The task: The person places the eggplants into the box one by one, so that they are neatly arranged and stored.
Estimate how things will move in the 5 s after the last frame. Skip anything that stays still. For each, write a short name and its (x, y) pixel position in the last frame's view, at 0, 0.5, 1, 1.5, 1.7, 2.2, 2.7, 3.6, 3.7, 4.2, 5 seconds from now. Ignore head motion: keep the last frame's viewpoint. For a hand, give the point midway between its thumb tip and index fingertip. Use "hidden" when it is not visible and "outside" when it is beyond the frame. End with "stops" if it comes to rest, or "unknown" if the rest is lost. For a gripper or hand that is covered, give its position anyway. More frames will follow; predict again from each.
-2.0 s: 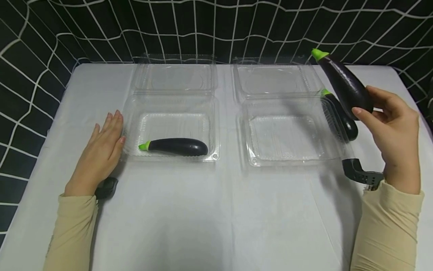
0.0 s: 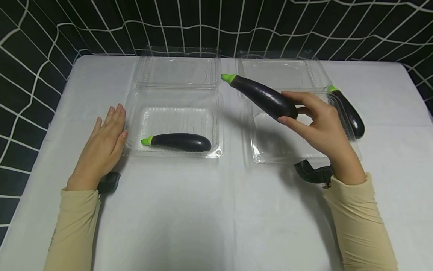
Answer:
dark purple eggplant with green stem: (262, 96) (248, 102) (236, 105) (225, 107) (219, 108) (205, 116) (188, 128) (190, 128) (190, 128) (191, 126) (179, 125)
right hand: (285, 111) (271, 114) (260, 116) (251, 118) (246, 119) (232, 124) (216, 132) (215, 132) (215, 131) (215, 129) (203, 126)

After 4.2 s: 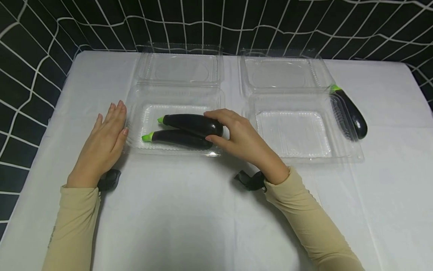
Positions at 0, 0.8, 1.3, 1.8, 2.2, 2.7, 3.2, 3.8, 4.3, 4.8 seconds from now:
dark purple eggplant with green stem: (192, 124) (180, 123) (179, 119) (178, 120) (177, 124) stops
right hand: (216, 128) (204, 125) (204, 121) (205, 121) (206, 119) (207, 119) (212, 114) (237, 105) (238, 83) (238, 76)

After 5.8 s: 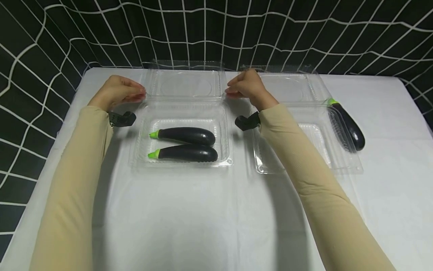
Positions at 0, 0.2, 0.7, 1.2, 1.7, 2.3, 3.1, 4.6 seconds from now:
clear plastic clamshell box: (184, 118) (184, 115) (181, 106) (182, 99) (184, 98) (185, 100) (185, 106) (185, 121)
left hand: (161, 95) (160, 94) (156, 92) (154, 89) (157, 86) (145, 54) (141, 70) (142, 106)
right hand: (236, 93) (235, 92) (236, 82) (237, 64) (243, 53) (245, 58) (247, 70) (249, 108)

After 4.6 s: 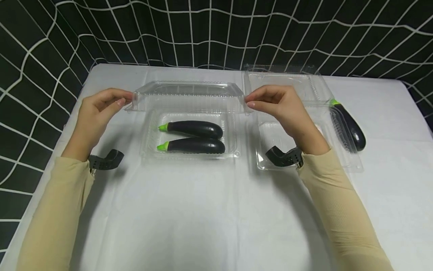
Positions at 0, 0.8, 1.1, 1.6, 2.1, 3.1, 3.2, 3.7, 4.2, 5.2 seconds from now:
left hand: (148, 102) (156, 126) (157, 128) (157, 132) (160, 134) (160, 148) (160, 149) (160, 149) (159, 148) (154, 139)
right hand: (253, 106) (248, 133) (247, 134) (244, 136) (246, 129) (243, 133) stops

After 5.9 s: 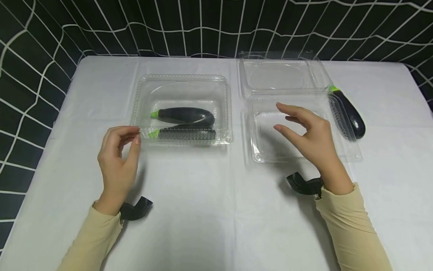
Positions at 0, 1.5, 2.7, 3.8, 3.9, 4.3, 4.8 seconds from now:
dark purple eggplant with green stem: (348, 113) (348, 113) (351, 112) (353, 111) (354, 110) (362, 106) (370, 101)
left hand: (156, 134) (263, 126) unknown
right hand: (281, 119) (363, 118) (353, 121) (356, 119) (357, 119) (364, 116) (373, 111)

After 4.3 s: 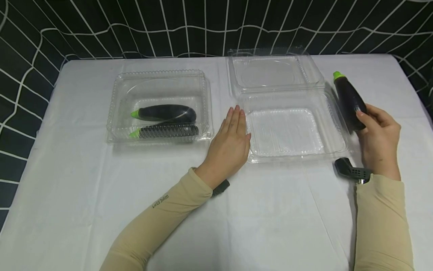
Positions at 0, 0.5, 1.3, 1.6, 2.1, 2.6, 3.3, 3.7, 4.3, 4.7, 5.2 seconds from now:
dark purple eggplant with green stem: (350, 101) (358, 95) (347, 92) (340, 94) (322, 108) (306, 121) (290, 128) (285, 131) (282, 132) stops
right hand: (354, 110) (361, 105) (356, 104) (352, 106) (336, 117) (322, 125) (308, 131) (302, 133) (298, 135) (297, 135) (297, 131)

